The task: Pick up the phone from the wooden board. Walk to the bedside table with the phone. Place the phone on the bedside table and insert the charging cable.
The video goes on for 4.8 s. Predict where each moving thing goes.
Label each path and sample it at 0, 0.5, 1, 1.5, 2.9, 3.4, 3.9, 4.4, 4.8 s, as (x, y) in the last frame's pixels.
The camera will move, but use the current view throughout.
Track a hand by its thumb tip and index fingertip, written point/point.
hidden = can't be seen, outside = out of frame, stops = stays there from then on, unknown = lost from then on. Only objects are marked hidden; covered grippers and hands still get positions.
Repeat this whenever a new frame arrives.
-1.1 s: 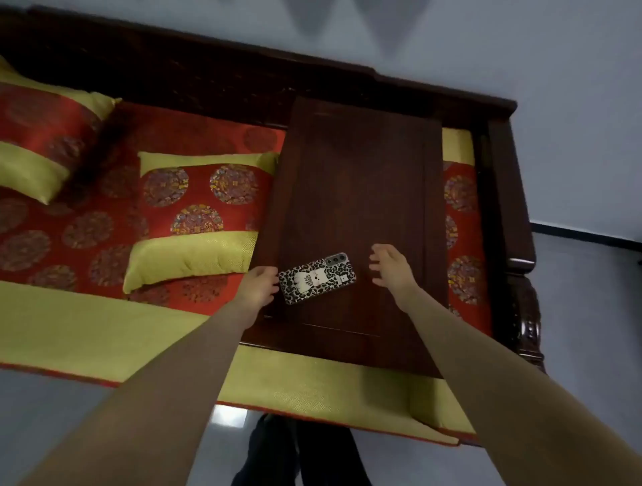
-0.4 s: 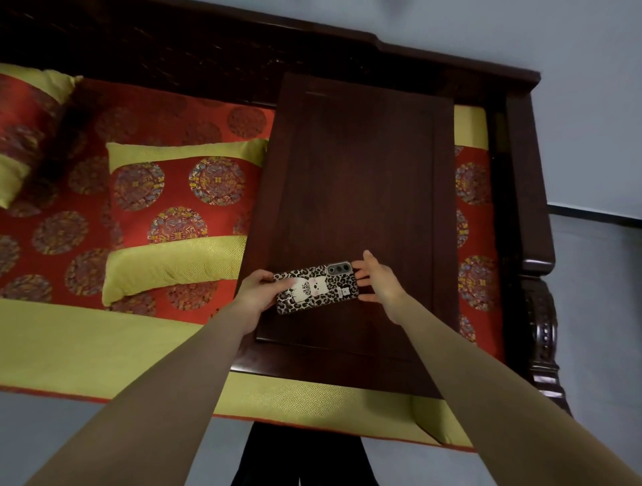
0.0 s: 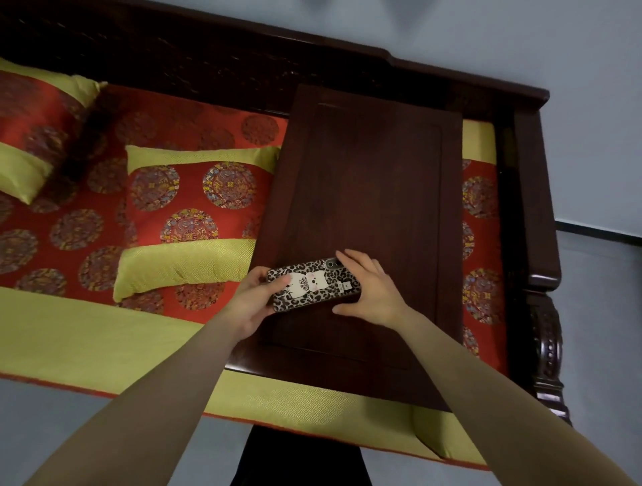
phone in leopard-print case: (313, 284) (126, 370) outside outside outside outside outside outside outside
left hand: (292, 278)/(283, 276) (95, 379)/(96, 373) outside outside outside outside outside outside outside
right hand: (332, 308)/(339, 250) (163, 378)/(119, 322) outside outside outside outside outside outside outside

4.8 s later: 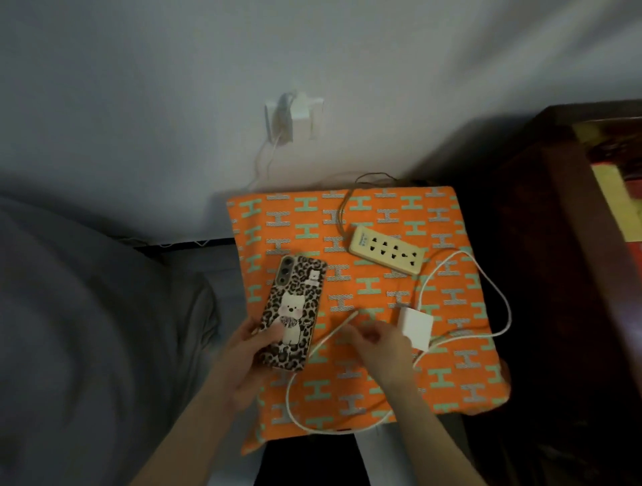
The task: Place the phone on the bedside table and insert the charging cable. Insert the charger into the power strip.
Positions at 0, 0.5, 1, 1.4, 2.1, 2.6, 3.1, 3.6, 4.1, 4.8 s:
phone in leopard-print case: (292, 312) (284, 299) (299, 296) (302, 294) (305, 293) (312, 305) (318, 321) stops
white charging cable: (387, 416) (378, 423) (412, 478) (413, 466) (398, 470) (431, 356) stops
white charger block: (415, 328) (415, 328) (415, 328) (415, 328) (415, 328) (414, 327) (439, 286) (413, 247) (395, 241) (386, 247)
cream power strip: (386, 251) (386, 251) (386, 251) (386, 251) (386, 251) (386, 251) (385, 250) (380, 253) (368, 255) (363, 254)
left hand: (286, 331)/(289, 312) (292, 308)/(296, 295) (309, 298)/(306, 282) (316, 301)/(304, 276) (317, 306)/(304, 280) (315, 324)/(299, 308) (366, 256)/(359, 237) (370, 270)/(375, 231) (373, 269)/(374, 234) (361, 262)/(368, 237)
right hand: (344, 323)/(352, 334) (340, 310)/(331, 313) (344, 333)/(335, 346) (350, 340)/(348, 364) (344, 339)/(339, 361) (401, 330)/(434, 314) (422, 289)/(446, 270) (400, 248)/(430, 231) (377, 239)/(403, 228) (374, 252)/(398, 238)

